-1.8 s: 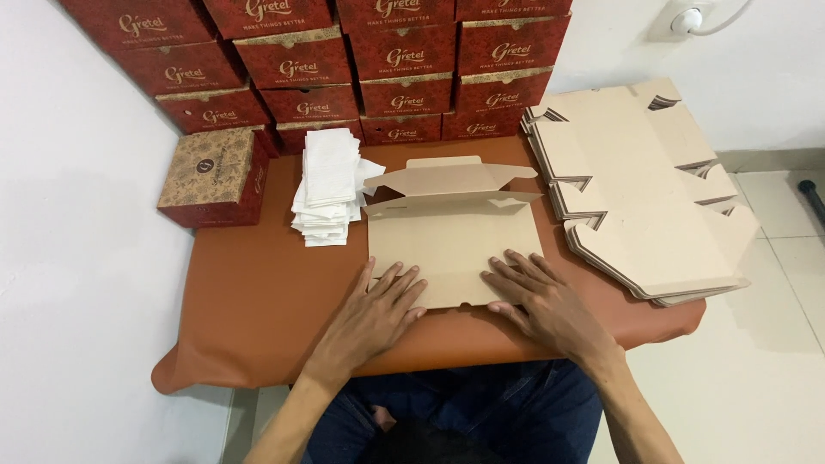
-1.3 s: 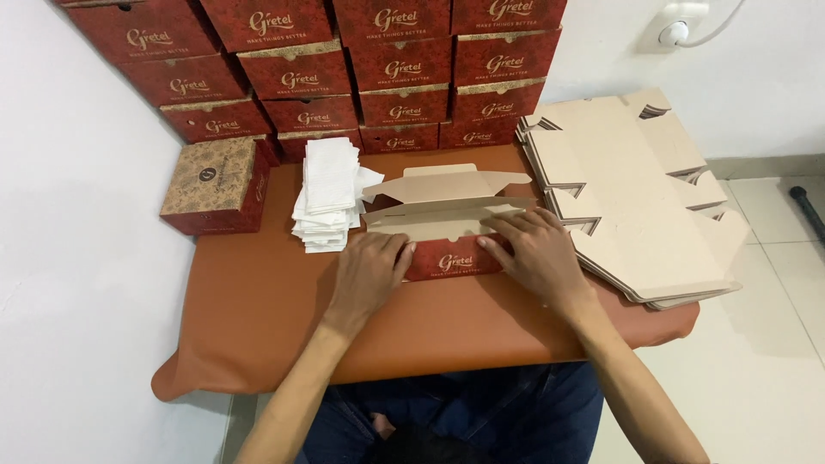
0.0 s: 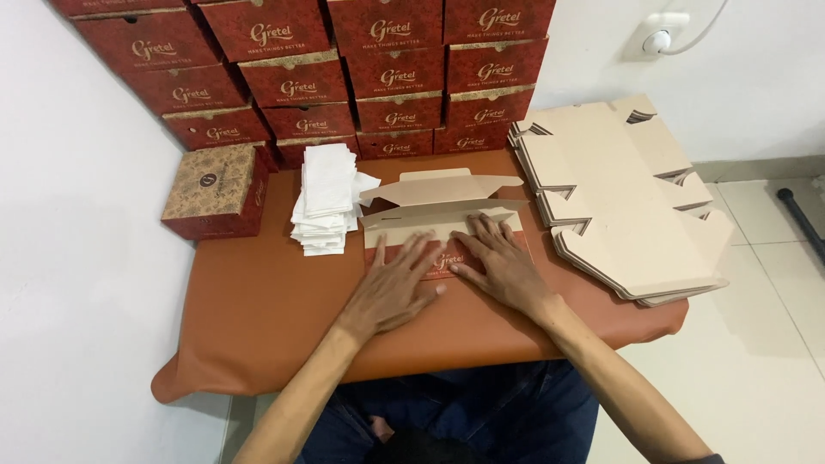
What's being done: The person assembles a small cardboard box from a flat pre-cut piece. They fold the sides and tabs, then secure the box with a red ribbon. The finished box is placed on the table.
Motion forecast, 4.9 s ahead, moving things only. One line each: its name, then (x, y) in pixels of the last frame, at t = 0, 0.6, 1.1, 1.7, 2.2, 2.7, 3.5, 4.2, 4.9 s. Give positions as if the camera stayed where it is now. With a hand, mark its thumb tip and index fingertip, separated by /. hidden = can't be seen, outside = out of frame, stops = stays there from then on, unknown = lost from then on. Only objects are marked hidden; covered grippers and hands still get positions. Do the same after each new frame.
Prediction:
red and tan foldable cardboard box: (442, 228) (450, 246) (449, 249) stops
left hand: (443, 294)/(445, 250) (416, 305)/(431, 304) (456, 334)/(447, 298) (476, 329)/(451, 286) (475, 332)/(450, 286) (475, 335)/(450, 287) (469, 340)/(451, 285) (392, 255)/(402, 239) (419, 271)/(423, 237)
right hand: (450, 268)/(452, 235) (491, 228)/(487, 224) (495, 248)/(500, 213) (498, 262)/(500, 214) (511, 292)/(503, 211) (502, 266)/(501, 216) (447, 283)/(454, 242) (445, 284)/(452, 247) (443, 286)/(452, 249)

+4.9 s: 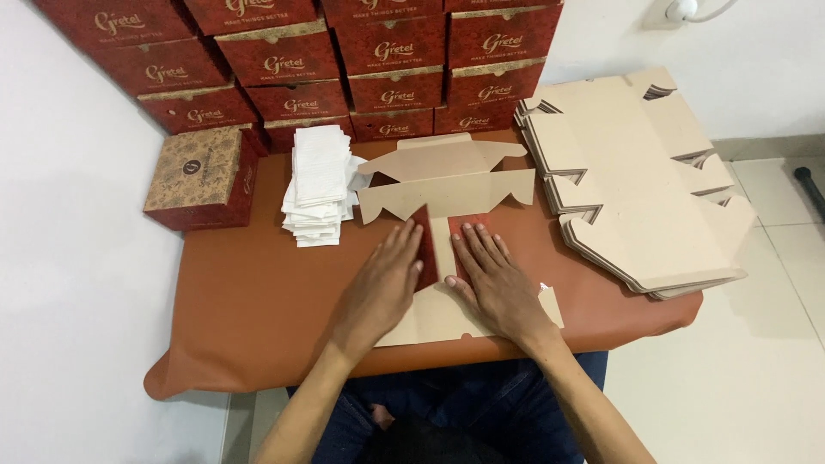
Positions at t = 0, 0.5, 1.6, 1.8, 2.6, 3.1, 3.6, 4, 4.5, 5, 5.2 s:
red and tan foldable cardboard box: (442, 238) (443, 237) (450, 242) (451, 243) (481, 221) (493, 216) (480, 208) (484, 202) (491, 199) stops
left hand: (417, 265)/(421, 227) (442, 291)/(433, 247) (400, 287)/(403, 256) (400, 292)/(404, 259) (394, 190)/(436, 180) (386, 227)/(421, 214) (387, 299)/(414, 286) (435, 252)/(446, 240) (444, 249)/(450, 240) (452, 250)/(450, 242) (453, 249)/(453, 241)
right hand: (443, 278)/(452, 239) (458, 271)/(450, 237) (528, 178)/(529, 154) (507, 168)/(510, 150) (569, 262)/(574, 230) (502, 274)/(494, 241) (474, 241)/(477, 249) (474, 241)/(470, 243) (475, 242)/(468, 243) (583, 263)/(537, 234) (546, 277)/(517, 236)

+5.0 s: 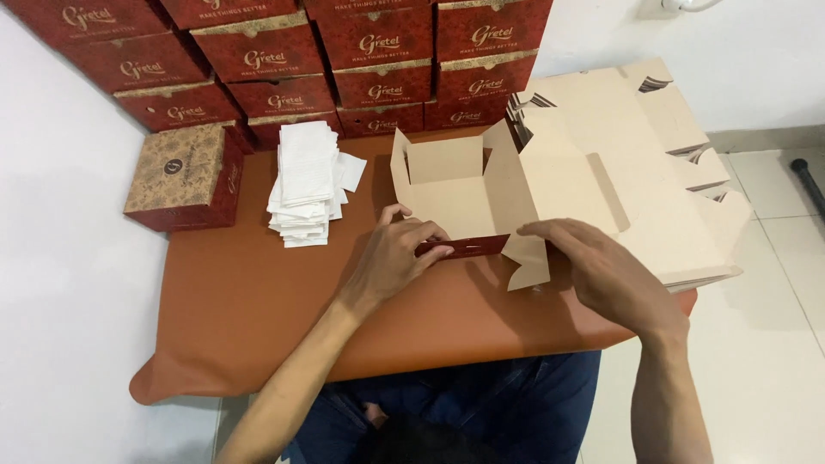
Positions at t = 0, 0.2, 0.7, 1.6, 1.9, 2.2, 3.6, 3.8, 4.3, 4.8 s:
left hand: (446, 250)/(445, 242) (447, 249)/(447, 241) (448, 253)/(450, 242) (448, 252)/(450, 242) (449, 252)/(452, 241) (449, 252)/(451, 240) (447, 253)/(452, 246) (448, 254)/(452, 244) (446, 253)/(449, 246) (408, 230)/(419, 217)
right hand: (580, 263)/(532, 234) (541, 277)/(513, 236) (510, 241)/(510, 226) (484, 240)/(485, 234) (483, 244)/(488, 236) (479, 246)/(487, 237) (480, 255)/(470, 256) (481, 248)/(487, 261) (481, 253)/(481, 253) (458, 272)/(457, 271)

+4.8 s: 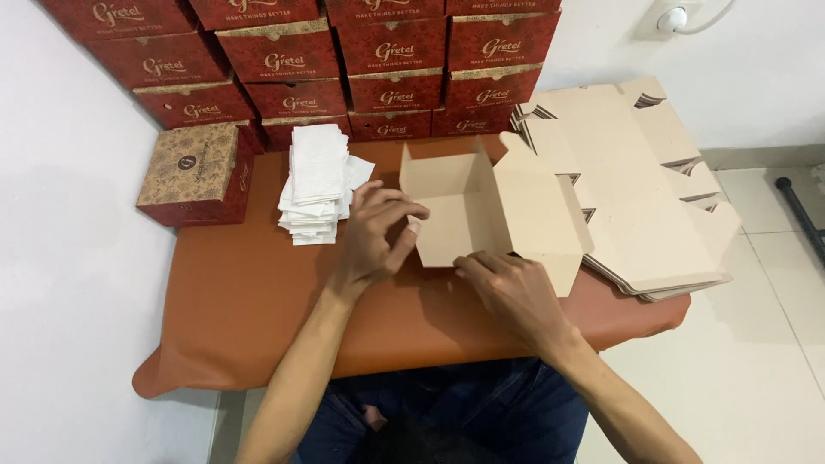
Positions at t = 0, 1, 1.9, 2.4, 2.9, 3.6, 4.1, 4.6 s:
red and tan foldable cardboard box: (477, 210) (446, 251) (431, 238) (441, 222) (446, 207) stops
left hand: (416, 229)/(426, 217) (368, 215)/(391, 205) (419, 292)/(423, 287) (435, 261)/(440, 257) (449, 250)/(452, 250) (449, 257)/(452, 251) (452, 257)/(453, 251) (456, 235)/(469, 223)
right hand: (462, 271)/(462, 270) (495, 269)/(498, 269) (471, 191)/(459, 194) (536, 269)/(505, 258) (496, 265)/(493, 249) (489, 242)/(497, 230) (485, 250)/(489, 237) (476, 256)/(482, 237)

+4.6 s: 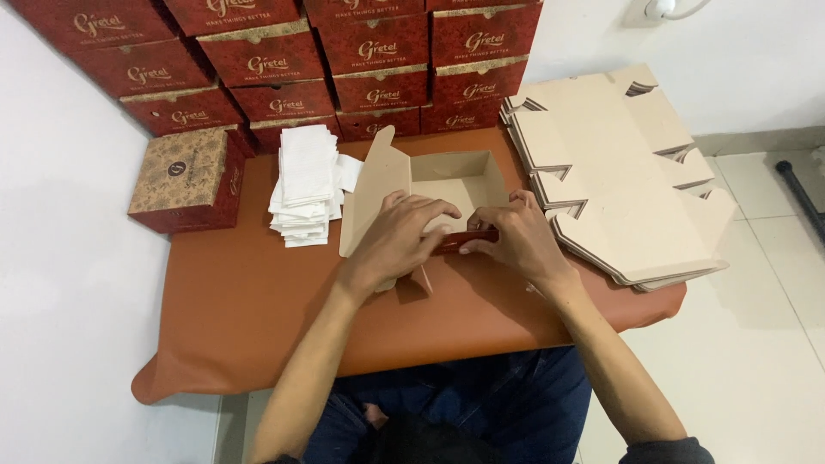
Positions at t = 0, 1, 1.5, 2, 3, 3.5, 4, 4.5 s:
red and tan foldable cardboard box: (434, 202) (434, 201) (435, 200) (437, 200) (447, 227) (443, 227) (447, 211) (440, 204)
left hand: (444, 230)/(457, 218) (436, 239)/(439, 230) (439, 247)/(444, 237) (450, 246)/(453, 243) (381, 259)/(408, 247) (340, 191)/(354, 169) (362, 160)/(366, 155) (380, 195)/(379, 170)
right hand: (468, 251)/(473, 231) (465, 251)/(471, 232) (464, 250)/(470, 231) (465, 248)/(470, 231) (478, 216)/(500, 222) (501, 149)/(524, 138) (517, 152)/(519, 116) (506, 188)/(513, 159)

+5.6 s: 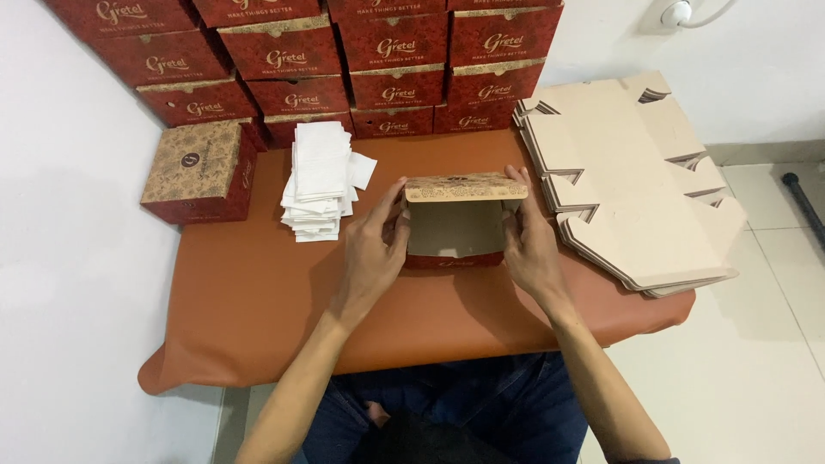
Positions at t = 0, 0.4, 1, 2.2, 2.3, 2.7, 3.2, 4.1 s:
left hand: (404, 221)/(406, 183) (405, 233)/(409, 190) (407, 247)/(411, 195) (417, 245)/(423, 209) (415, 245)/(423, 210) (415, 251)/(423, 214) (413, 250)/(427, 214) (408, 249)/(425, 218)
right hand: (509, 217)/(509, 167) (507, 226)/(507, 168) (501, 251)/(500, 186) (494, 249)/(476, 226) (494, 248)/(475, 226) (493, 250)/(475, 227) (491, 252)/(473, 231) (484, 253)/(472, 237)

